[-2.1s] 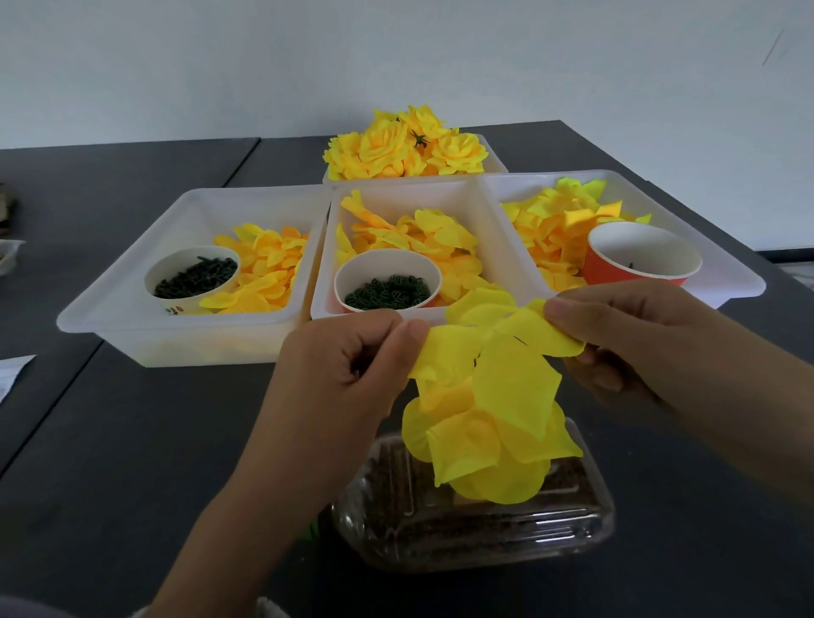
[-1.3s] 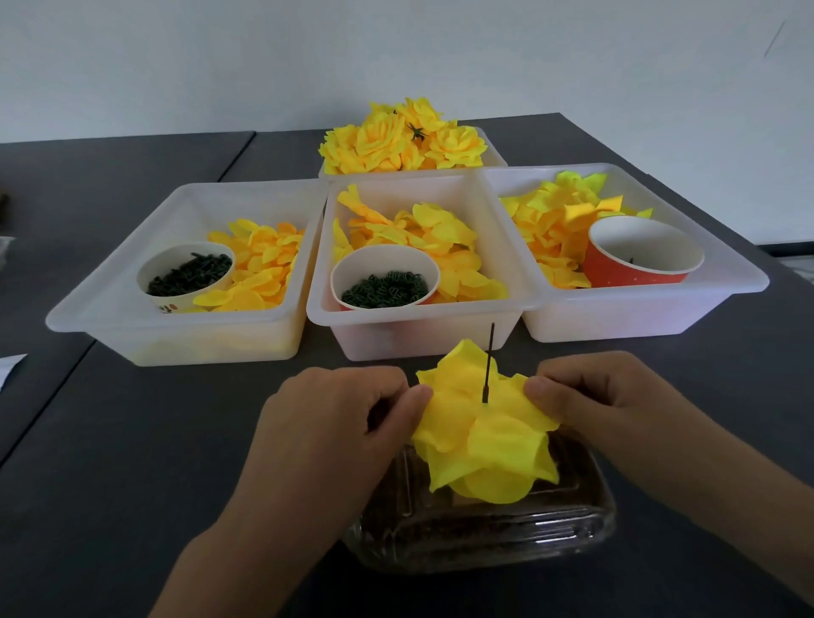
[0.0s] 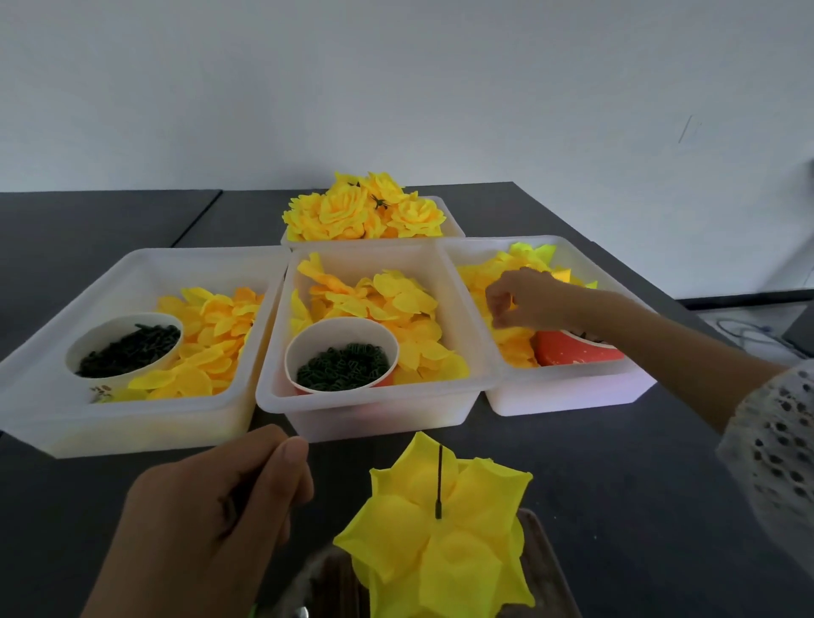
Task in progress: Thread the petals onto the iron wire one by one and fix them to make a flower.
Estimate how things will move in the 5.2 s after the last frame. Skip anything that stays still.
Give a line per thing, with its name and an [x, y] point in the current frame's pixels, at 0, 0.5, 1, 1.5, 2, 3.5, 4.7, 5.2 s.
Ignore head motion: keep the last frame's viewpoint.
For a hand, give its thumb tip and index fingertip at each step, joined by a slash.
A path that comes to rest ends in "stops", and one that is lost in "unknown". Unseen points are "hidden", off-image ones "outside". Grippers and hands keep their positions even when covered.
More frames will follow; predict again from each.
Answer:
yellow four-lobed petal layer: hidden [514, 249] [529, 614] [443, 519] [411, 544] outside outside [419, 487]
right hand: [493, 324]/[500, 320] [550, 244]/[526, 260] [634, 526]/[540, 582] outside/[462, 526] unknown

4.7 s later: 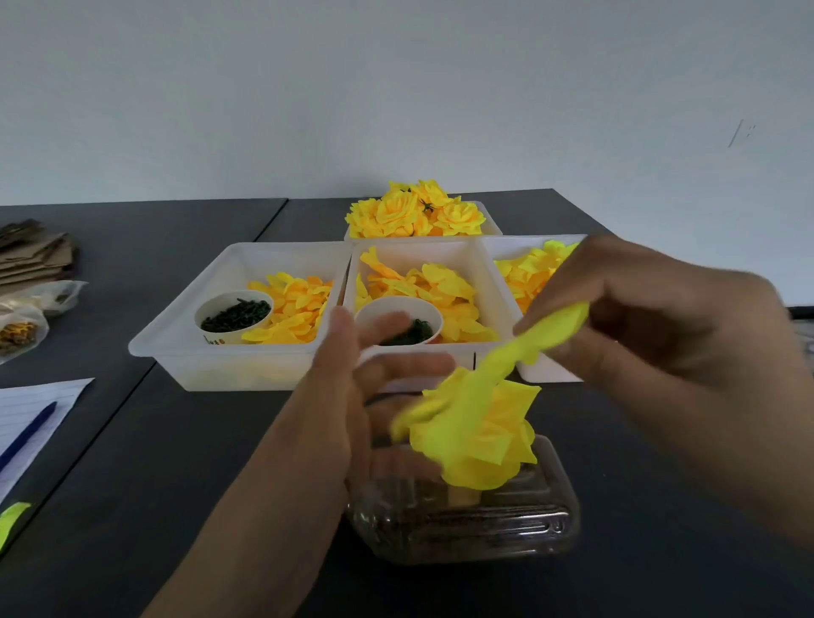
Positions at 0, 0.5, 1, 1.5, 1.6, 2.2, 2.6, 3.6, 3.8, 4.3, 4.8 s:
yellow four-lobed petal layer: [490, 372] [463, 351] [469, 352] [468, 361] [468, 358] [476, 352] [470, 324] [473, 349] [475, 351] [477, 363] [477, 356]
left hand: [357, 295]/[450, 323] [420, 347]/[430, 415] [403, 339]/[419, 417] [412, 338]/[412, 404] [413, 337]/[414, 401] [427, 313]/[421, 379] [425, 307]/[424, 375] [427, 325]/[420, 370] [429, 326]/[425, 370] [434, 337]/[433, 367] [439, 335]/[427, 368]
right hand: [522, 343]/[521, 361] [500, 338]/[511, 357] [510, 315]/[537, 364] [516, 336]/[547, 394] [514, 338]/[545, 393] [519, 338]/[551, 400] [510, 317]/[550, 387] [524, 334]/[527, 394] [524, 339]/[536, 403] [521, 365]/[551, 429] [527, 363]/[549, 426]

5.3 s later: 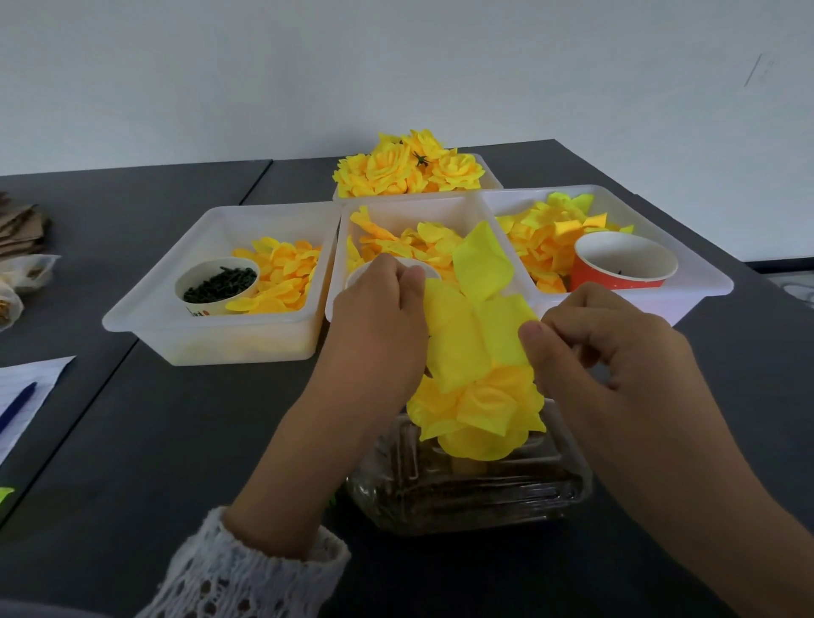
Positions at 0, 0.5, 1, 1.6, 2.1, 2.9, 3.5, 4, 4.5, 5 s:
yellow four-lobed petal layer: [473, 308] [478, 319] [479, 339] [478, 368] [475, 380] [485, 386] stops
left hand: [416, 257]/[420, 300] [425, 248]/[412, 275] [433, 272]/[415, 299] [426, 310]/[410, 312] [426, 328]/[402, 339] [479, 346]/[486, 329] unknown
right hand: [522, 326]/[544, 389] [535, 311]/[554, 381] [538, 332]/[556, 403] [540, 344]/[537, 386] [534, 372]/[549, 418] [661, 274]/[657, 323] [598, 267]/[594, 277] [611, 272]/[590, 275] [620, 282]/[588, 276] [630, 246]/[634, 239]

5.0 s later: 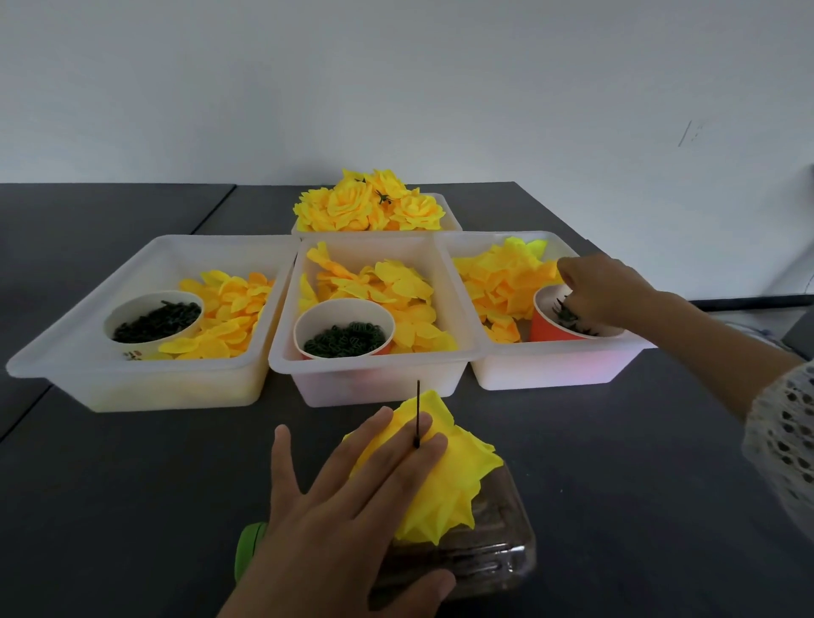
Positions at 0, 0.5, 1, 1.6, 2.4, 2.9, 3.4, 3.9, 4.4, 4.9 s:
green plastic calyx: [566, 313] [561, 276] [401, 377] [413, 392] [412, 388] [408, 385] [404, 391] [417, 428] [413, 445] [420, 449]
left hand: [458, 560]/[426, 453] [447, 561]/[439, 440] [441, 548]/[439, 439] [441, 542]/[441, 436] [441, 539]/[441, 438] [438, 537]/[439, 432] [440, 535]/[440, 434] [435, 535]/[438, 436] [432, 563]/[454, 455] [245, 431]/[305, 416]
right hand: [577, 295]/[581, 290] [585, 270]/[573, 270] [411, 365]/[407, 369] [445, 379]/[412, 367] [430, 364]/[412, 376] [416, 399]/[411, 386] [418, 393]/[409, 383] [412, 416]/[409, 411] [398, 437]/[412, 440] [399, 438]/[422, 445]

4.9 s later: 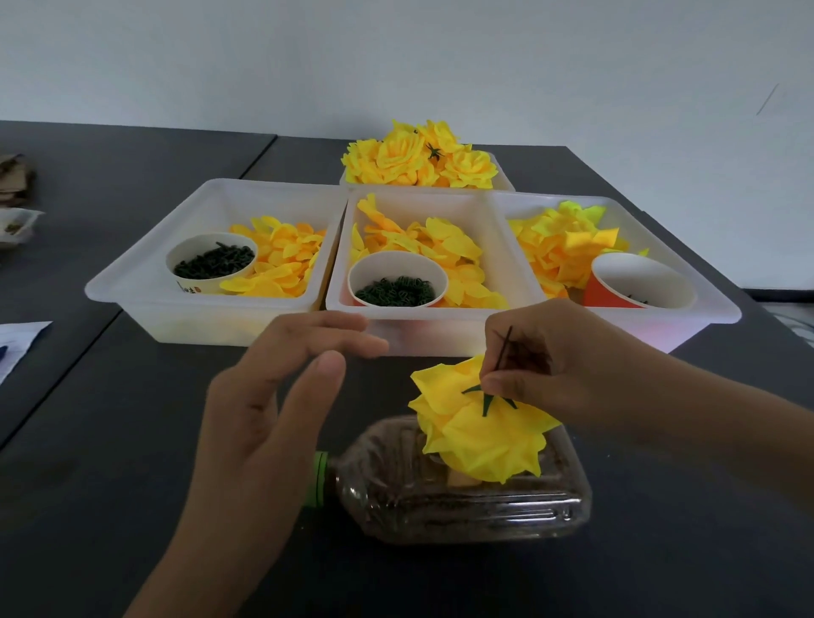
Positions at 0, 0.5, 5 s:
yellow fabric rose: [486, 427] [486, 427] [471, 528]
left hand: [337, 354]/[389, 348] [487, 366]/[493, 367] [461, 558]/[437, 457]
right hand: [469, 382]/[492, 391] [474, 383]/[498, 394] [548, 579]/[577, 485]

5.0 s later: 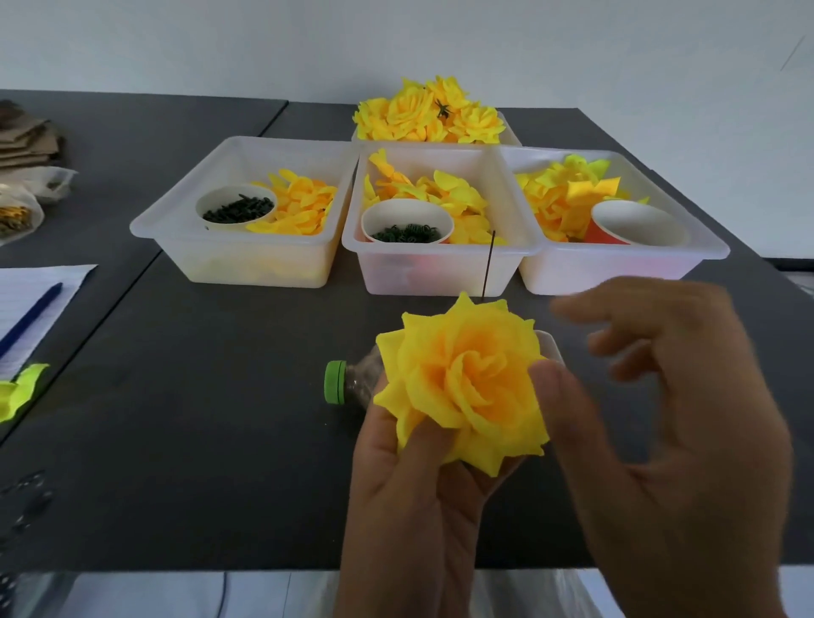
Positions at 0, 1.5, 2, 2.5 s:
yellow fabric rose: [466, 381] [477, 404] [490, 389] [508, 393]
left hand: [456, 386]/[439, 333] [479, 431]/[478, 372] unknown
right hand: [511, 343]/[539, 299] [472, 394]/[499, 368] [455, 435]/[482, 322] [492, 415]/[503, 339]

